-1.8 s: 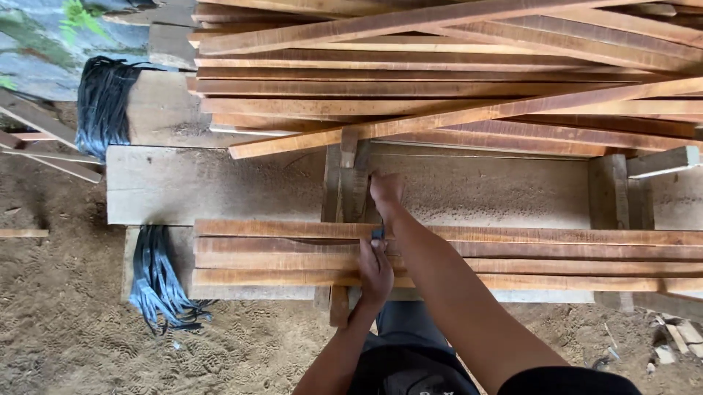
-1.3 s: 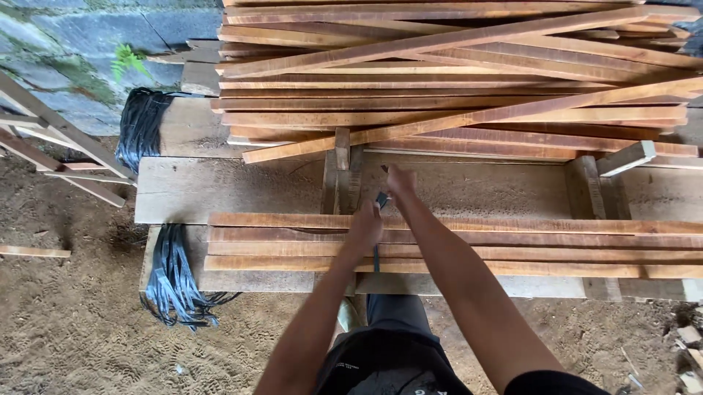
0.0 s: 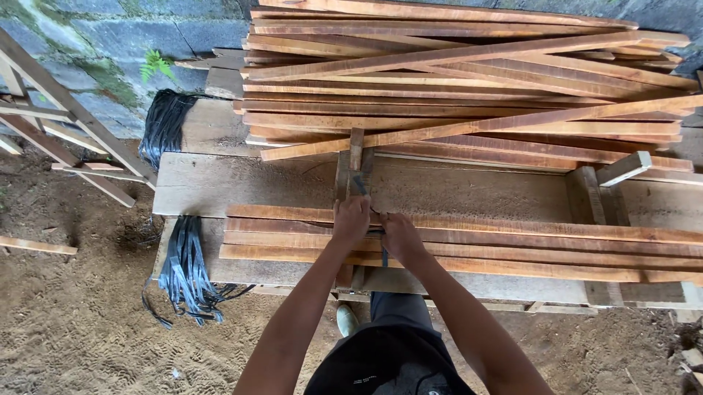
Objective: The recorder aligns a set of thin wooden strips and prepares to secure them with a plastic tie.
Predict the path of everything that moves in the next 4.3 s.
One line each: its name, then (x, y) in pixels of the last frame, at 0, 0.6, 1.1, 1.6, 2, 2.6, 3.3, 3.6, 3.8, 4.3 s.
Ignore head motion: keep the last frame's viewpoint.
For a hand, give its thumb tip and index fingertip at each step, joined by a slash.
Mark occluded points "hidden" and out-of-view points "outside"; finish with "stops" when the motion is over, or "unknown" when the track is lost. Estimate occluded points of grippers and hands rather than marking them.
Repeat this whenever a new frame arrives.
left hand: (368, 200)/(366, 201) (376, 198)/(377, 197) (381, 201)/(382, 208) (382, 211)/(376, 203) (383, 206)/(381, 204) (379, 208)/(376, 207) (377, 211)/(371, 195) (376, 220)/(364, 208) (374, 213)/(362, 204) (371, 217)/(357, 213)
right hand: (385, 232)/(381, 216) (386, 229)/(380, 214) (408, 216)/(405, 219) (375, 181)/(371, 184) (376, 170)/(371, 172) (383, 215)/(380, 206) (384, 208)/(381, 204) (381, 221)/(378, 214) (380, 214)/(378, 208) (379, 218)/(379, 216)

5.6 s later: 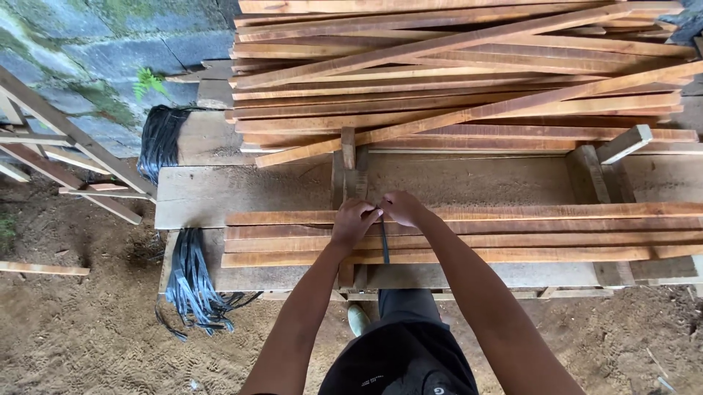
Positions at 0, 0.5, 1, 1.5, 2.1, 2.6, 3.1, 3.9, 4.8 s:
bundle of thin wooden strips: (470, 235) (470, 235) (470, 235) (470, 235) (470, 235) (470, 235) (467, 239) (470, 242) (477, 221)
black plastic tie: (382, 227) (381, 226) (381, 223) (380, 222) (374, 211) (383, 240) stops
left hand: (378, 210)/(374, 209) (373, 211)/(371, 210) (374, 215)/(371, 218) (374, 212)/(372, 216) (373, 205)/(367, 215) (358, 207)/(366, 201) (319, 219)/(308, 219) (316, 217)/(311, 217) (319, 271)/(301, 232)
right hand: (379, 205)/(389, 213) (383, 207)/(384, 204) (385, 197)/(383, 197) (383, 188)/(385, 192) (366, 178)/(373, 180) (397, 183)/(405, 185) (400, 205)/(418, 226) (408, 210)/(419, 220) (407, 256)/(427, 229)

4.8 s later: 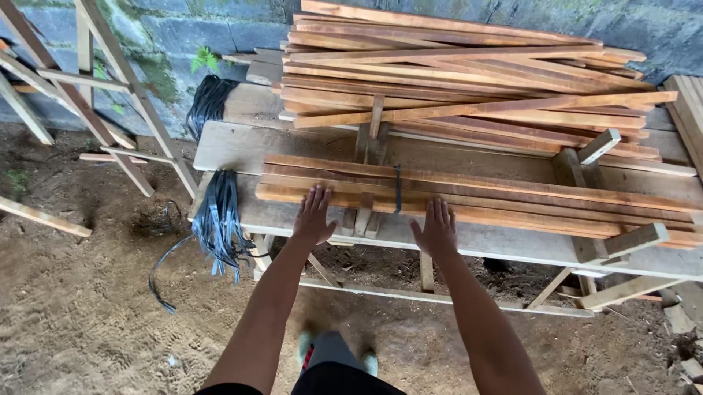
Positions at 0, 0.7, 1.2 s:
bundle of thin wooden strips: (472, 199) (474, 216) (465, 216)
left hand: (337, 223)/(328, 188) (326, 244)/(335, 210) (249, 225)/(258, 223)
right hand: (413, 218)/(432, 200) (363, 209)/(378, 210) (360, 209)/(372, 213)

